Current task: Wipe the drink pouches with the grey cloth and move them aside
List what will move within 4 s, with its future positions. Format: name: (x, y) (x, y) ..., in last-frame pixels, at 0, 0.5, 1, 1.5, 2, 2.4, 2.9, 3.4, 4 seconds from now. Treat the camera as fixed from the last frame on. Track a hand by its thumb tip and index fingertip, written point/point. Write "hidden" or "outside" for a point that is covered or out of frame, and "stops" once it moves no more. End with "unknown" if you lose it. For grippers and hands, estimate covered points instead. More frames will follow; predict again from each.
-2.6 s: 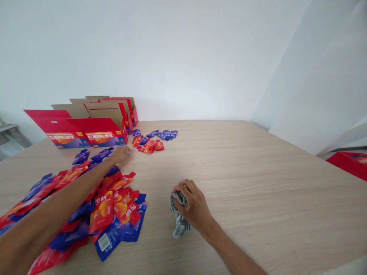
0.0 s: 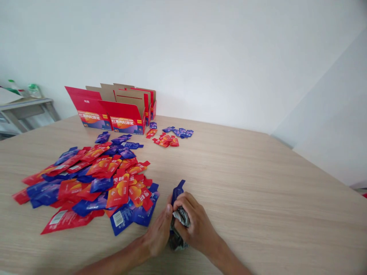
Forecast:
grey striped cloth: (178, 228) (189, 224) (188, 222) (177, 234) (186, 225) (181, 234) (192, 218) (193, 224) (183, 240)
blue drink pouch: hidden (181, 217) (180, 214) (172, 203) (178, 214) (174, 204) (176, 208) (178, 206) (181, 202)
right hand: (179, 215)/(174, 214) (186, 201)/(185, 200) (185, 201)/(184, 200) (175, 215)/(173, 214) (184, 203)/(182, 202) (180, 213)/(175, 212) (192, 195)/(191, 196) (190, 204)/(188, 204) (174, 222)/(169, 221)

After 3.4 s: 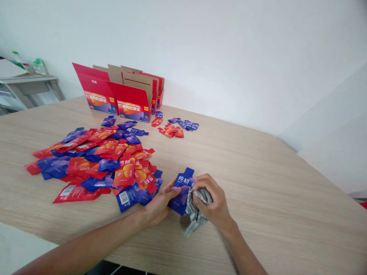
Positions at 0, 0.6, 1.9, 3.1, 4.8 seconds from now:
grey striped cloth: (197, 209) (185, 222) (187, 217) (197, 200) (190, 205)
blue drink pouch: (182, 192) (183, 190) (181, 189) (183, 202) (105, 137)
left hand: (184, 188)/(186, 180) (178, 186)/(181, 180) (180, 186)/(182, 180) (185, 193)/(190, 185) (121, 136)/(120, 127)
right hand: (195, 191)/(193, 191) (176, 207)/(172, 205) (178, 202)/(176, 200) (194, 183)/(192, 182) (188, 192)/(185, 191)

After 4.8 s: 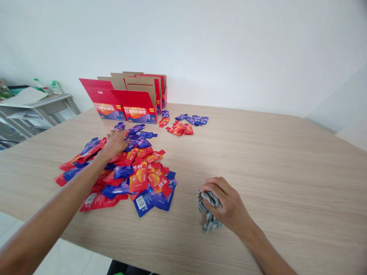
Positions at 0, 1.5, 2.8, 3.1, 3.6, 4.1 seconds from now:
grey striped cloth: (209, 209) hidden (219, 214) (218, 223) (231, 200) (207, 218)
blue drink pouch: (116, 144) (126, 144) stops
blue drink pouch: hidden (190, 119) (201, 169) (191, 171) (196, 185) (195, 184)
left hand: (131, 141)/(129, 133) (193, 117)/(190, 116) (193, 160)/(196, 153) (189, 167)/(199, 174) (188, 174)/(205, 182) (189, 179)/(199, 184)
right hand: (206, 194)/(202, 194) (199, 181)/(201, 187) (210, 176)/(207, 183) (205, 181)/(201, 184) (241, 170)/(235, 172) (197, 199)/(191, 188)

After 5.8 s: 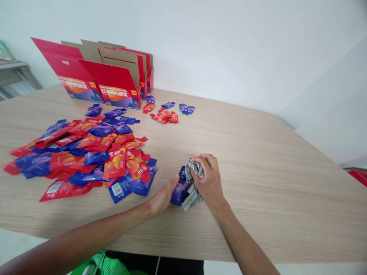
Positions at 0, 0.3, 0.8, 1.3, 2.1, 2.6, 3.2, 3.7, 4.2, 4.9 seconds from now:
grey striped cloth: (193, 183) (178, 203) (194, 184) (181, 204) (189, 193) (187, 193) (190, 186) (181, 198) (185, 191) (191, 184)
blue drink pouch: (181, 186) (178, 170) (180, 185) (179, 171) (173, 173) (175, 178) (176, 173) (175, 169) (177, 181) (177, 182)
left hand: (183, 173)/(193, 177) (173, 165)/(180, 176) (180, 171)/(192, 173) (173, 166)/(181, 174) (168, 163)/(182, 165) (177, 168)/(184, 174) (176, 166)/(186, 170) (169, 163)/(184, 169) (177, 169)/(188, 174) unknown
right hand: (193, 167)/(189, 162) (172, 185)/(167, 181) (193, 167)/(189, 164) (173, 190)/(168, 187) (182, 178)/(178, 175) (183, 177)/(179, 175) (187, 173)/(184, 170) (173, 186)/(170, 183) (181, 176)/(177, 173) (189, 169)/(186, 166)

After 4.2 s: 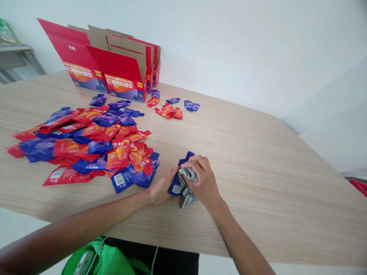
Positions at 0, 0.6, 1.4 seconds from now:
grey striped cloth: (188, 186) (194, 180) (193, 180)
right hand: (184, 171)/(180, 168) (193, 164)/(190, 161) (190, 166)/(187, 164)

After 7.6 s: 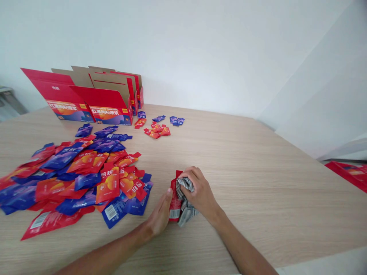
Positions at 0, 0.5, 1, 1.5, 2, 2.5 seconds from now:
grey striped cloth: (186, 199) (180, 217) (186, 201) (183, 204) (189, 197) (177, 217)
red drink pouch: (175, 199) (170, 186) (166, 186) (163, 186) (169, 186) (166, 182)
left hand: (174, 187)/(185, 189) (165, 180)/(173, 187) unknown
right hand: (182, 184)/(178, 181) (169, 206)/(167, 202) (182, 185)/(178, 183) (179, 189)/(176, 187) (188, 179)/(186, 179) (168, 208)/(166, 204)

